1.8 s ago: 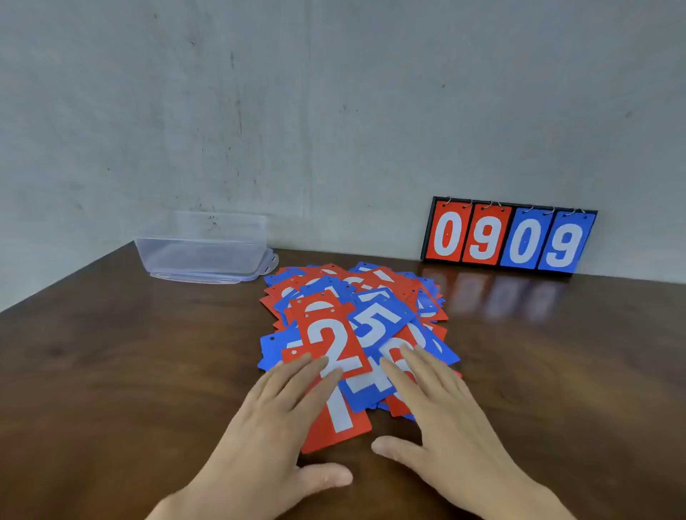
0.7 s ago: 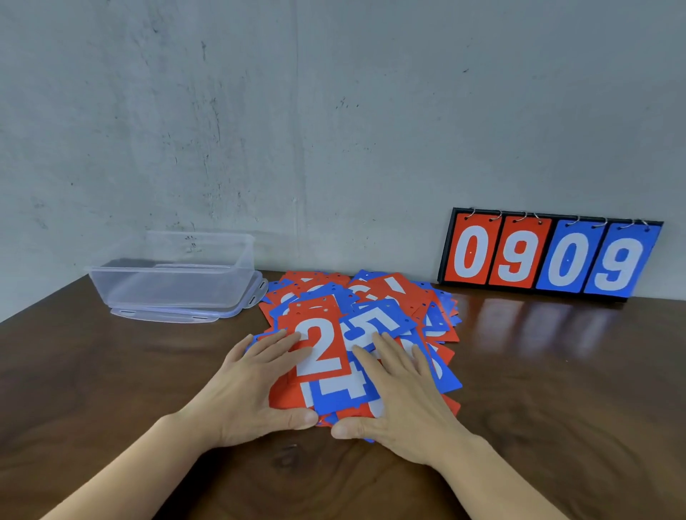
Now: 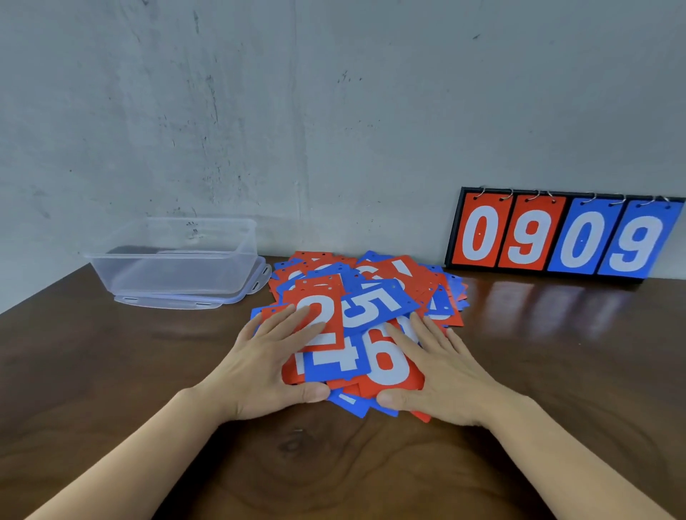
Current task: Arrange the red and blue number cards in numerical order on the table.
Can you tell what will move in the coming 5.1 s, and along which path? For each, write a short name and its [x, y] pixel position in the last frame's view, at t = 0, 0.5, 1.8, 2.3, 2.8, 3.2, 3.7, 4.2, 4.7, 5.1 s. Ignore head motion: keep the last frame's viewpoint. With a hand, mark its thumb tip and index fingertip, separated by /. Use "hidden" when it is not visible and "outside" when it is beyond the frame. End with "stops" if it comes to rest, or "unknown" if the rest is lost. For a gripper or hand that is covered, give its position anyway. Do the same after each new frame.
pile of red and blue number cards: [362, 316] [352, 311] [344, 303] [353, 307] [363, 303] stops
red 2 card: [316, 318] [305, 308] [301, 293] [313, 300] [300, 365] [312, 368] [297, 375] [227, 352] [188, 376] [159, 421]
blue 4 card: [336, 357] [321, 347] [309, 337] [312, 337] [315, 312] [315, 312] [315, 312] [310, 334] [322, 310] [318, 343]
blue 5 card: [373, 306] [363, 296] [354, 297] [367, 297] [402, 348] [415, 347] [437, 369] [449, 366] stops
red 1 card: [293, 359] [276, 321] [261, 305] [286, 303] [287, 324] stops
red 6 card: [386, 360] [375, 341] [379, 332] [388, 322] [396, 314] stops
left hand: [331, 389]/[331, 319] [332, 388]/[328, 313] [335, 362]/[333, 303] [313, 310]/[292, 275] [309, 430]/[319, 356] [320, 351]/[279, 321] [311, 362]/[287, 327] [217, 331]/[211, 318] [173, 349]/[174, 346] [145, 386]/[141, 388]
right hand: [379, 397]/[385, 319] [351, 387]/[364, 305] [366, 366]/[366, 311] [383, 307]/[385, 283] [399, 393]/[388, 359] [386, 354]/[452, 320] [407, 367]/[422, 318] [296, 337]/[356, 295] [335, 328]/[357, 288] [338, 353]/[348, 351]

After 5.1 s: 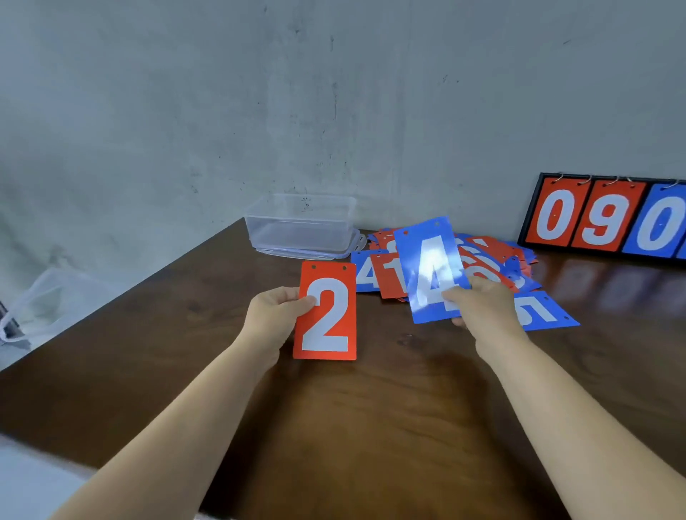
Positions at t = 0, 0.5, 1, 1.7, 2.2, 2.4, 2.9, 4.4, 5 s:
red 2 card: [326, 310] [304, 345] [289, 402] [259, 419] [276, 424] [286, 423] [286, 425] [294, 416] [294, 416]
blue 4 card: [432, 270] [429, 361] [428, 378] [402, 362] [422, 363] [420, 360] [423, 360] [445, 348] [445, 348]
blue 5 card: [538, 311] [538, 311] [538, 311] [538, 311] [538, 311] [538, 311] [538, 311] [520, 310] [546, 349]
left hand: [315, 289]/[310, 292] [288, 330]/[278, 320] [265, 382]/[256, 341] [223, 465]/[272, 387] [230, 476]/[284, 392] [253, 478]/[293, 393] [249, 491]/[300, 395] [419, 296]/[422, 271] [414, 284]/[418, 259]
right hand: [443, 282]/[449, 283] [445, 357]/[450, 352] [444, 381]/[454, 372] [423, 361]/[454, 342] [431, 373]/[425, 351] [428, 371]/[424, 350] [431, 370]/[425, 346] [505, 317]/[577, 295] [566, 361]/[537, 324]

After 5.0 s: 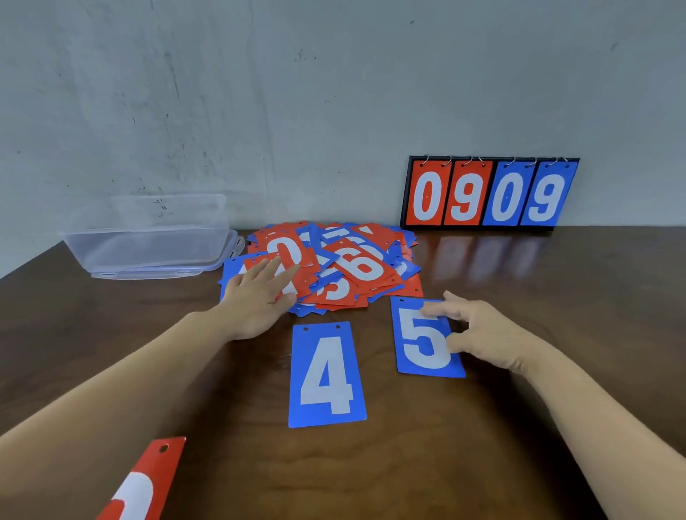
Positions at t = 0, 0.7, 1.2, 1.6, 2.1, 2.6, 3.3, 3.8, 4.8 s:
blue 5 card: [427, 337] [423, 368] [408, 364] stops
red 1 card: [281, 277] [280, 279] [281, 276] [273, 273] [280, 224] [278, 233] [175, 292] [86, 430] outside
red 0 card: [285, 250] [285, 250] [288, 250] [292, 252] [297, 192] [288, 193] [106, 245] outside outside
left hand: [294, 291]/[298, 261] [270, 294]/[255, 281] [296, 284]/[247, 273] [242, 274]/[238, 284] [250, 229]/[252, 245] [241, 209]/[250, 222] [55, 271]/[56, 282] outside outside
right hand: [444, 346]/[417, 312] [400, 342]/[401, 313] [304, 245]/[321, 237] [288, 252]/[311, 233] [313, 201]/[313, 213] [320, 201]/[320, 218] [171, 298]/[179, 316] [25, 440]/[32, 457] outside

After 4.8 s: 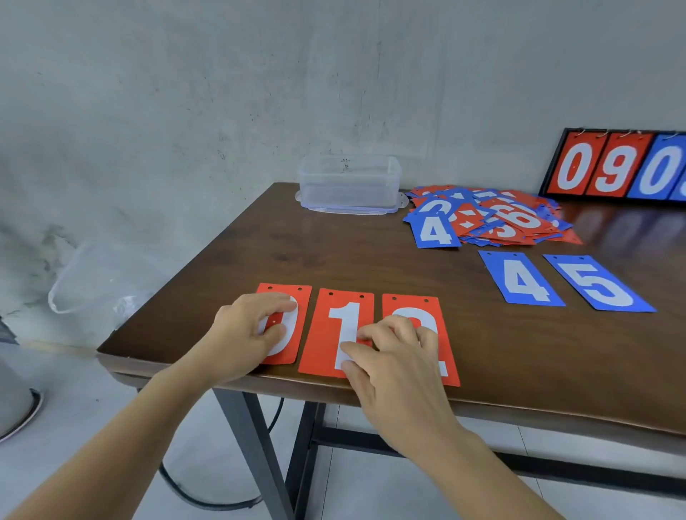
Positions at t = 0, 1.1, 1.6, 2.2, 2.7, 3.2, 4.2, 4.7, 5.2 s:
red 1 card: [339, 332] [321, 323] stops
red 0 card: [277, 323] [254, 320] stops
blue 4 card: [434, 229] [434, 229] [434, 231] [411, 227] [391, 203] [468, 220] [517, 268] stops
blue 0 card: [435, 206] [435, 206] [435, 206] [441, 203] [470, 165] [566, 160] [540, 222] [325, 225] [294, 254]
left hand: [285, 319]/[296, 298] [400, 260]/[419, 247] [441, 222]/[417, 224] [409, 225]/[399, 219] [389, 201]/[383, 200] [463, 222]/[457, 225] [500, 233]/[497, 228] [304, 225]/[310, 222] [275, 253]/[271, 245]
right hand: [349, 362]/[346, 360] [477, 314]/[472, 312] [528, 215]/[523, 217] [436, 211]/[454, 189] [477, 181]/[481, 180] [578, 164]/[579, 166] [558, 236]/[558, 236] [471, 252]/[468, 242] [461, 264]/[460, 253]

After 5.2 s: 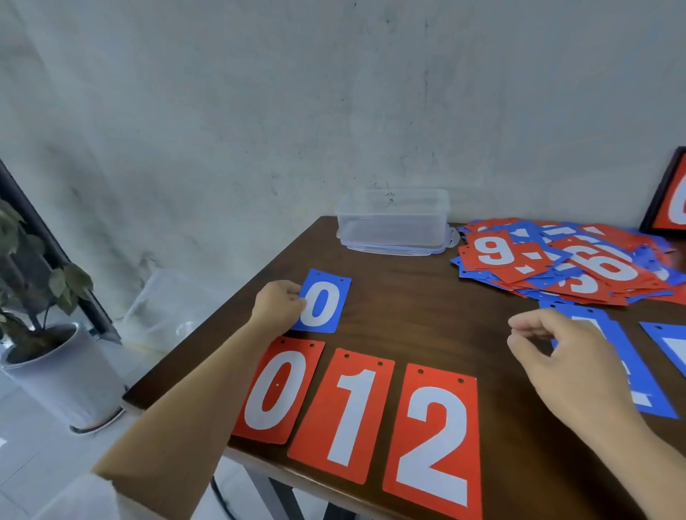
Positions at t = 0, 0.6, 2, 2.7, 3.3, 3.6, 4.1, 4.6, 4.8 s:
red 9 card: [492, 250] [492, 250] [463, 227] [491, 229] [491, 218] [497, 214] [494, 235] [543, 363] [500, 350]
red 1 card: [525, 264] [525, 264] [522, 248] [551, 247] [616, 198] [616, 196] [567, 251] [509, 329] [433, 337]
left hand: [301, 300]/[300, 290] [363, 283]/[359, 266] [465, 242]/[454, 239] [497, 238]/[486, 237] [498, 232]/[485, 228] [492, 225]/[489, 224] [509, 272]/[499, 270] [471, 290]/[474, 294] [401, 305]/[405, 306]
right hand: [507, 337]/[507, 322] [568, 361]/[573, 338] [551, 255]/[543, 235] [557, 251]/[572, 254] [626, 217]/[617, 225] [623, 210]/[624, 213] [586, 257]/[580, 263] [540, 318]/[530, 327] [499, 336]/[504, 342]

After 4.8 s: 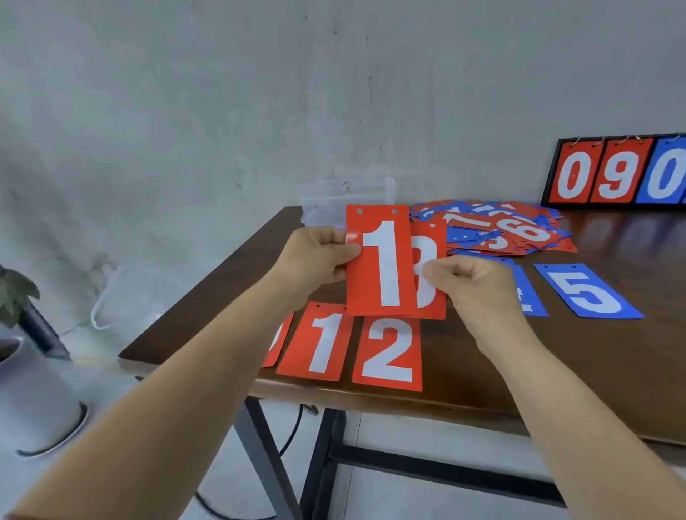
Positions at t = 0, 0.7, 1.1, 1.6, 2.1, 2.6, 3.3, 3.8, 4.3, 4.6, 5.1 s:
blue 4 card: [528, 306] [528, 306] [528, 306] [528, 306] [513, 287] [510, 292] [500, 294] stops
blue 5 card: [586, 291] [586, 291] [586, 291] [586, 291] [586, 291] [576, 289] [558, 294] [564, 299] stops
blue 4 card: [512, 279] [512, 279] [512, 279] [512, 279] [510, 280] [511, 288] [502, 289] stops
red 9 card: [427, 270] [436, 299] [491, 311] outside outside outside outside outside hidden hidden hidden
red 1 card: [379, 261] [318, 339] [327, 344] [327, 344] [327, 344] [327, 344] [327, 344] [327, 344] hidden hidden hidden
left hand: [357, 248]/[360, 249] [305, 316]/[293, 298] [368, 296]/[364, 273] [580, 310]/[569, 286] [563, 307]/[504, 267] [559, 310]/[504, 286] [533, 305]/[504, 283] [506, 241]/[490, 227] [426, 224]/[414, 219] [460, 212]/[430, 221] [463, 223]/[424, 216]
right hand: [425, 259]/[427, 260] [448, 299]/[452, 276] [512, 310]/[527, 279] outside outside [594, 302]/[586, 276] [566, 301]/[557, 288] [574, 269]/[569, 255] [531, 222]/[534, 217] [517, 229]/[547, 211] [529, 234]/[554, 221]

